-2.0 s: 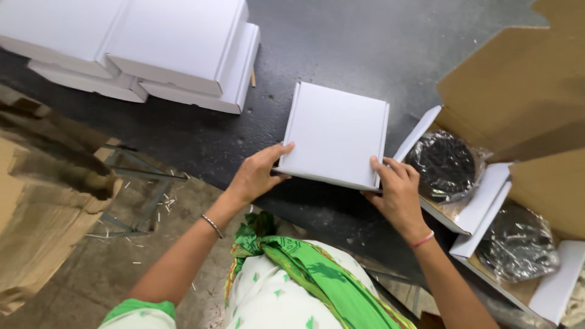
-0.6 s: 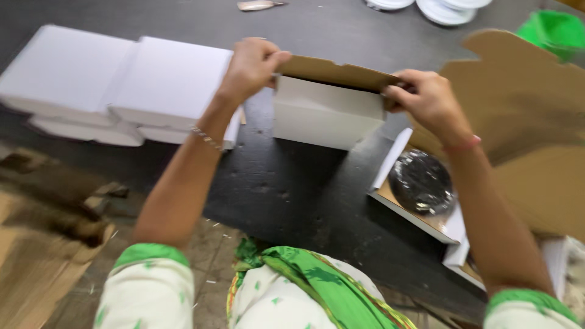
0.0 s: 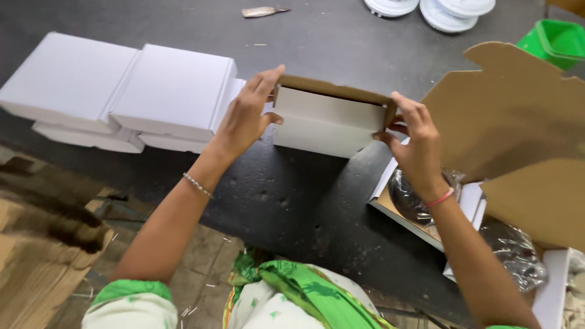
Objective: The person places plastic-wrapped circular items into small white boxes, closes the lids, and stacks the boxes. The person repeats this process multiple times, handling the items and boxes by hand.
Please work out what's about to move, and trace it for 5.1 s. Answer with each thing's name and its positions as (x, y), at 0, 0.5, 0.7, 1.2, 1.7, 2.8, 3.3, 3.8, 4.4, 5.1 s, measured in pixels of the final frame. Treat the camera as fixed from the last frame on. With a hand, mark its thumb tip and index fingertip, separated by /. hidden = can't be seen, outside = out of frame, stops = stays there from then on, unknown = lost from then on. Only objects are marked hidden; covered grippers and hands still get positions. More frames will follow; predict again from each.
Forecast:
white cardboard box: (329, 117) (332, 116) (335, 118) (185, 63) hidden (155, 72) stops
white cardboard box: (434, 183) (434, 183) (434, 183) (434, 183) (419, 186) (348, 197) (350, 188) (368, 127) (371, 122) (374, 127)
left hand: (283, 119)/(282, 69) (294, 110)/(281, 84) (312, 124)/(306, 76) (139, 126)/(125, 89) unknown
right hand: (377, 132)/(393, 95) (392, 123)/(393, 123) (416, 111)/(400, 117) (373, 159)/(351, 165) (355, 206)/(356, 198) (399, 220)/(393, 203) (379, 246)/(385, 210) (428, 122)/(441, 109) (444, 105)/(440, 113) (430, 130)/(445, 102)

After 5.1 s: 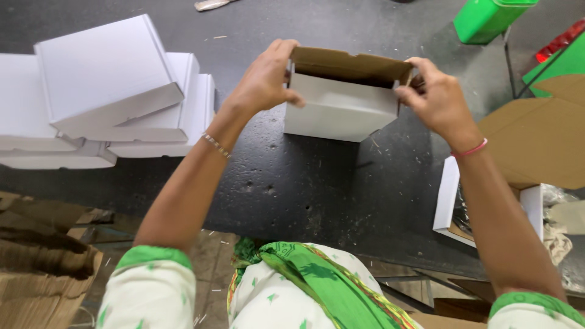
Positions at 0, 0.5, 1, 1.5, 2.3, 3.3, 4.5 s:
white cardboard box: (343, 99) (343, 100) (341, 93) (338, 89) (338, 101) (228, 114) (95, 52)
left hand: (300, 99)/(296, 49) (291, 103)/(295, 58) (281, 96)/(294, 60) (291, 96)/(291, 85) (335, 49)/(314, 31) (176, 150)/(194, 144) (27, 72)/(85, 73)
right hand: (397, 94)/(406, 63) (390, 124)/(406, 69) (392, 117)/(405, 72) (390, 115)/(393, 99) (362, 47)/(368, 43) (325, 108)/(316, 116) (208, 76)/(207, 89)

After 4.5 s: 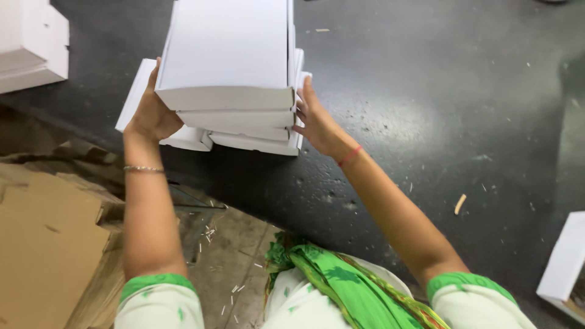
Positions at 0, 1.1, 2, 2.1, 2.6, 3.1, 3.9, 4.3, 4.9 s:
white cardboard box: (230, 55) (320, 114) stops
white cardboard box: (567, 265) outside (487, 241) (485, 242) (469, 243) (479, 231) (523, 163) (524, 162) (531, 172)
right hand: (313, 79)/(300, 86) (508, 245)/(548, 233) (530, 236)/(568, 205) (527, 240)/(571, 204) (487, 291)/(494, 258) (504, 286)/(515, 247) outside outside outside

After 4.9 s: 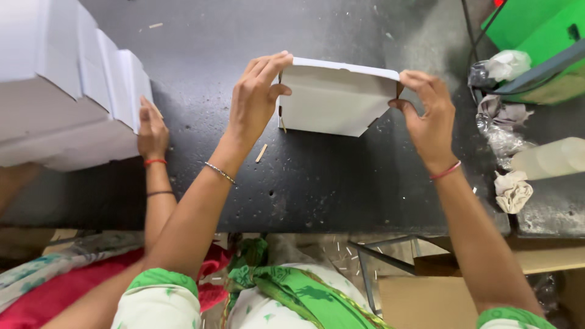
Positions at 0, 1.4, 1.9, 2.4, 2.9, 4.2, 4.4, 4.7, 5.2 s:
white cardboard box: (336, 96) (337, 90) (339, 105) (273, 122) (152, 94) hidden hidden hidden hidden
left hand: (284, 86)/(287, 59) (277, 149)/(269, 139) (326, 218)/(330, 203) (232, 144)/(221, 145) (186, 124)/(183, 95) unknown
right hand: (394, 102)/(402, 77) (414, 101)/(411, 97) (370, 127)/(393, 96) (325, 190)/(323, 172) (305, 186)/(301, 178) (332, 255)/(329, 249) (394, 288)/(394, 279) outside outside

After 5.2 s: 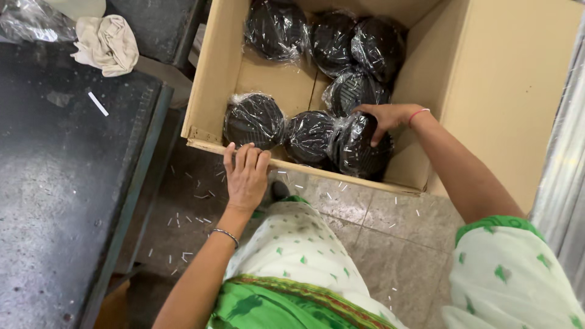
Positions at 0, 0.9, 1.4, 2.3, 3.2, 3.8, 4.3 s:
plastic-wrapped black disc: (363, 144) (327, 79) (4, 117) outside stops
plastic-wrapped black disc: (253, 121) (253, 121) (253, 121) (253, 121) (252, 124) (273, 73) outside
left hand: (265, 162)/(267, 153) (270, 167)/(274, 141) (208, 218)/(211, 194) (194, 189)/(196, 175) (237, 163)/(242, 148) (224, 123)/(198, 98) outside/(3, 177)
right hand: (375, 145)/(352, 113) (340, 77)/(335, 39) (10, 93)/(9, 90) (292, 191)/(291, 147) (251, 116)/(267, 105) (293, 66)/(284, 59) (211, 96)/(200, 95)

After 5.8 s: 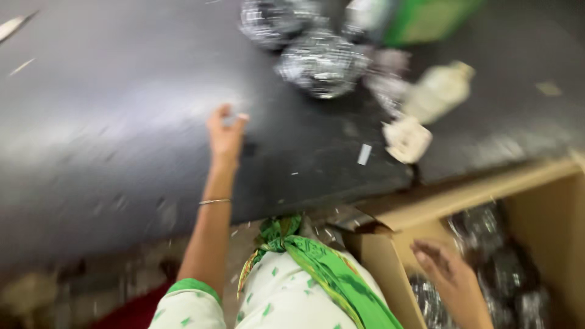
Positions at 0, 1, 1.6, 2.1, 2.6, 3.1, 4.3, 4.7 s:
white cardboard box: hidden outside outside (59, 163) (158, 116) (166, 140) (205, 155) (204, 146)
plastic-wrapped black disc: (322, 64) (322, 64) (322, 64) (322, 64) (313, 69) (319, 107) hidden hidden
left hand: (243, 116)/(228, 105) (130, 224)/(128, 218) (113, 193)/(68, 175) (151, 166)/(136, 156) (229, 149)/(223, 128) (168, 127)/(153, 118) (183, 190)/(177, 177) (198, 199)/(185, 174)
right hand: (421, 256)/(417, 244) (287, 193)/(284, 181) (142, 186)/(143, 177) (339, 57)/(362, 53) (335, 52)/(354, 42) (352, 90)/(359, 80) (283, 164)/(266, 147) (276, 177)/(262, 144)

